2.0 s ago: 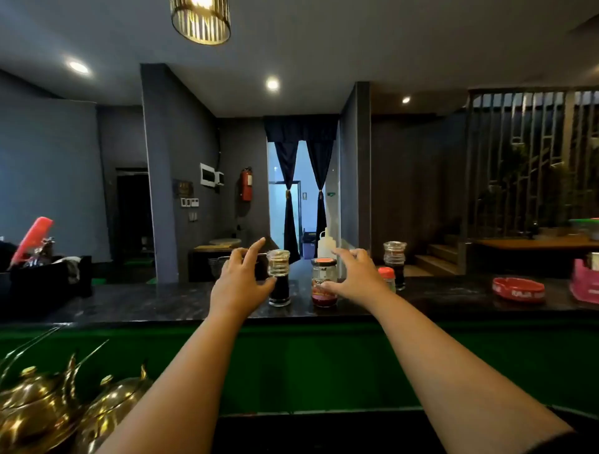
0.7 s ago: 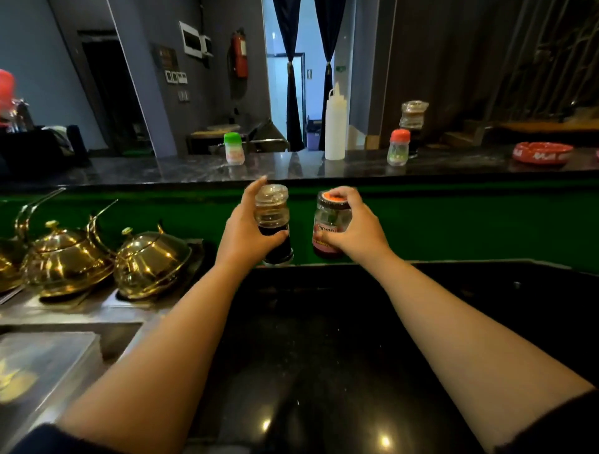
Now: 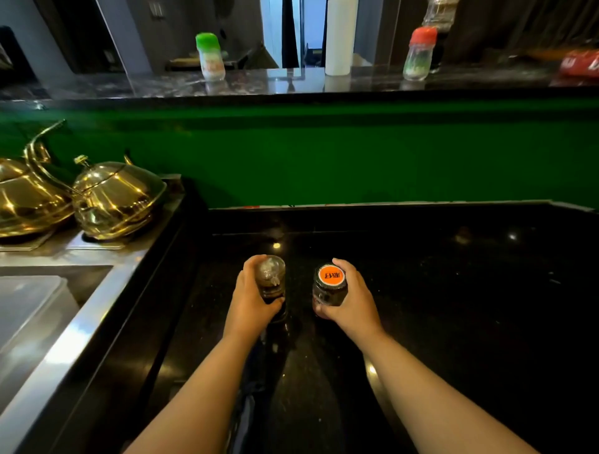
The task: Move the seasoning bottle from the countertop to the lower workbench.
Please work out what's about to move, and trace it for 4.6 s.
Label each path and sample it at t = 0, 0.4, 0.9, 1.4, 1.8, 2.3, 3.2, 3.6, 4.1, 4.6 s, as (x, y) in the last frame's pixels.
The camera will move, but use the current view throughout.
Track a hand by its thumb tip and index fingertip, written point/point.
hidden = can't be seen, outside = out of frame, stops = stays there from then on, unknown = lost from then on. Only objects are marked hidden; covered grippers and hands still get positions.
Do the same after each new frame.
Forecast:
green-capped shaker: (211, 57) (211, 57) (211, 57) (211, 57) (211, 57) (258, 49) (288, 56) (286, 95) (369, 252) (386, 324)
white squeeze bottle: (341, 36) (341, 36) (341, 36) (341, 36) (341, 36) (343, 26) (351, 27) (382, 63) (433, 233) (432, 297)
left hand: (284, 299)/(266, 257) (286, 303)/(265, 259) (255, 216)/(245, 192) (219, 60)/(207, 44) (225, 61)/(193, 18) (268, 52)/(250, 21) (297, 60)/(283, 25) (298, 101)/(277, 55) (385, 268)/(367, 227) (403, 336)/(384, 306)
right hand: (315, 309)/(331, 262) (314, 307)/(330, 261) (316, 204)/(326, 174) (288, 50)/(294, 33) (266, 71)/(285, 58) (321, 51)/(348, 45) (330, 39)/(357, 30) (353, 87)/(389, 69) (415, 262)/(441, 236) (425, 326)/(434, 295)

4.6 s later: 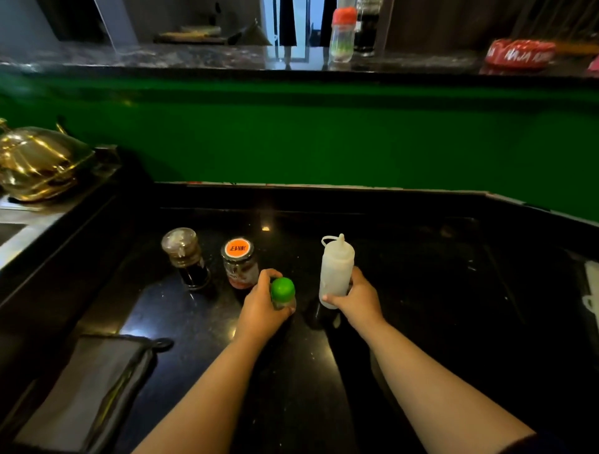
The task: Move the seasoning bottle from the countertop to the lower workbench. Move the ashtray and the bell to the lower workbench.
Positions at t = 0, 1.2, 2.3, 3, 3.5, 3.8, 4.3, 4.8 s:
white squeeze bottle: (336, 273) hidden hidden (360, 283) stops
red-capped shaker: (343, 35) (343, 35) (353, 12) (417, 260) (394, 324) (406, 329) (423, 325) hidden
glass cruet with white sticker: (367, 25) (367, 25) (400, 1) (470, 236) (450, 309) (457, 312) stops
left hand: (296, 306)/(282, 277) (349, 54)/(336, 12) (365, 31)/outside (423, 283)/(413, 236) (400, 341)/(392, 303) (415, 320)/(406, 285) (511, 145)/(518, 128) (555, 58)/(516, 26)
right hand: (321, 298)/(339, 271) (397, 43)/(417, 12) (380, 32)/(396, 12) (437, 261)/(456, 237) (421, 332)/(436, 301) (452, 333)/(460, 294) (598, 163)/outside (582, 74)/(595, 51)

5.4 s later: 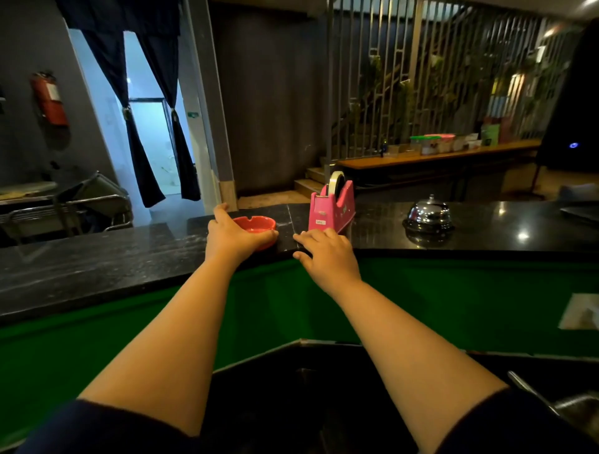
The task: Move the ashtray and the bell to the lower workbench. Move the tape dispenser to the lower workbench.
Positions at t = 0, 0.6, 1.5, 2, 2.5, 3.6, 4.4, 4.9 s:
red ashtray: (254, 231) (363, 237) (349, 272) outside hidden outside stops
chrome service bell: (429, 216) (427, 214) (414, 233) outside outside outside stops
left hand: (276, 230)/(225, 204) (394, 249)/(349, 204) (390, 293)/(330, 231) outside unknown
right hand: (294, 249)/(295, 231) (410, 227)/(450, 200) (391, 251)/(430, 219) outside outside outside (271, 261)/(300, 236) (300, 209)/(342, 200)

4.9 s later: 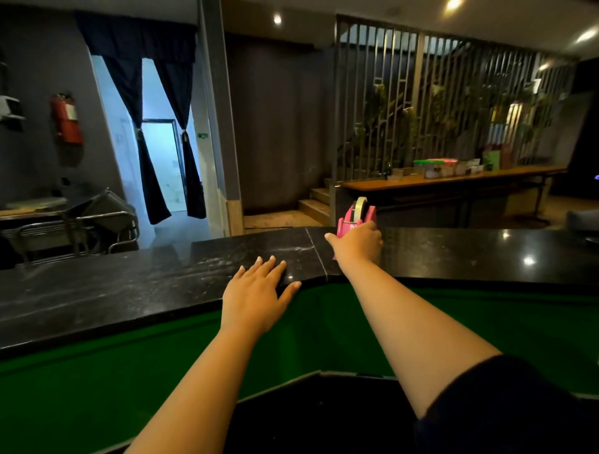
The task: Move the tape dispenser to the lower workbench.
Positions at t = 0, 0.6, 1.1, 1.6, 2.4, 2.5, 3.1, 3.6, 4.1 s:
pink tape dispenser: (357, 220) (338, 239) (335, 252) (344, 396) outside outside outside outside hidden
left hand: (299, 280)/(284, 255) (300, 282)/(284, 258) (298, 272)/(282, 263) (308, 404)/(319, 393) outside outside outside unknown
right hand: (328, 235)/(370, 226) (337, 248)/(366, 228) (339, 261)/(369, 235) outside/(398, 401) outside outside outside unknown

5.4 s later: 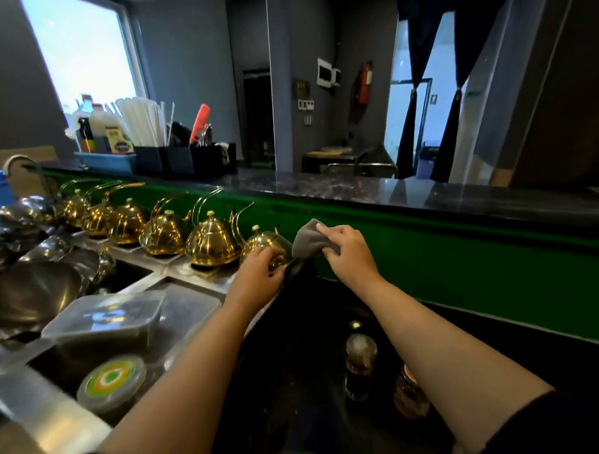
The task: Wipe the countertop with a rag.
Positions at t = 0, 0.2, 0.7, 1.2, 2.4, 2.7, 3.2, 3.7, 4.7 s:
gray rag: (312, 240) (307, 191) (304, 193) (292, 195) (310, 182) (315, 184) (321, 190) (353, 189) (397, 199)
left hand: (284, 266)/(285, 249) (277, 209)/(277, 196) (260, 190)/(269, 188) (255, 184)/(264, 186) (268, 182)/(263, 179) (293, 180)/(291, 180) (292, 182)/(292, 185) (317, 174)/(318, 185) (350, 189)/(346, 185)
right hand: (327, 247)/(319, 224) (321, 193)/(316, 173) (305, 190)/(295, 183) (290, 188)/(283, 184) (291, 175)/(307, 179) (306, 178)/(307, 175) (312, 185)/(313, 182) (344, 184)/(347, 180) (391, 189)/(389, 186)

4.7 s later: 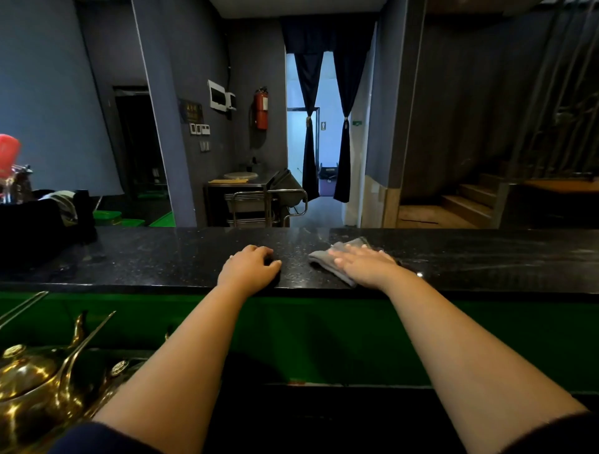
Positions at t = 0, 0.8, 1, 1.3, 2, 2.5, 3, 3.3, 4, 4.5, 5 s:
gray rag: (339, 260) (288, 237) (326, 231) (294, 244) (347, 279) (392, 281) (354, 239) (351, 236) (370, 251) (429, 275) (366, 241)
left hand: (279, 260)/(270, 249) (282, 256)/(273, 241) (283, 257)/(274, 242) (271, 253)/(267, 237) (285, 255)/(281, 242) (339, 253)/(339, 244) (348, 255)/(331, 242) (350, 257)/(332, 244) (346, 253)/(333, 246) (445, 257)/(419, 242) (403, 243)/(379, 229)
right hand: (335, 255)/(329, 246) (284, 236)/(280, 231) (318, 229)/(329, 225) (282, 249)/(278, 240) (341, 271)/(327, 259) (388, 276)/(369, 263) (351, 239)/(342, 234) (341, 237)/(344, 231) (369, 251)/(359, 243) (470, 255)/(465, 241) (484, 272)/(471, 250)

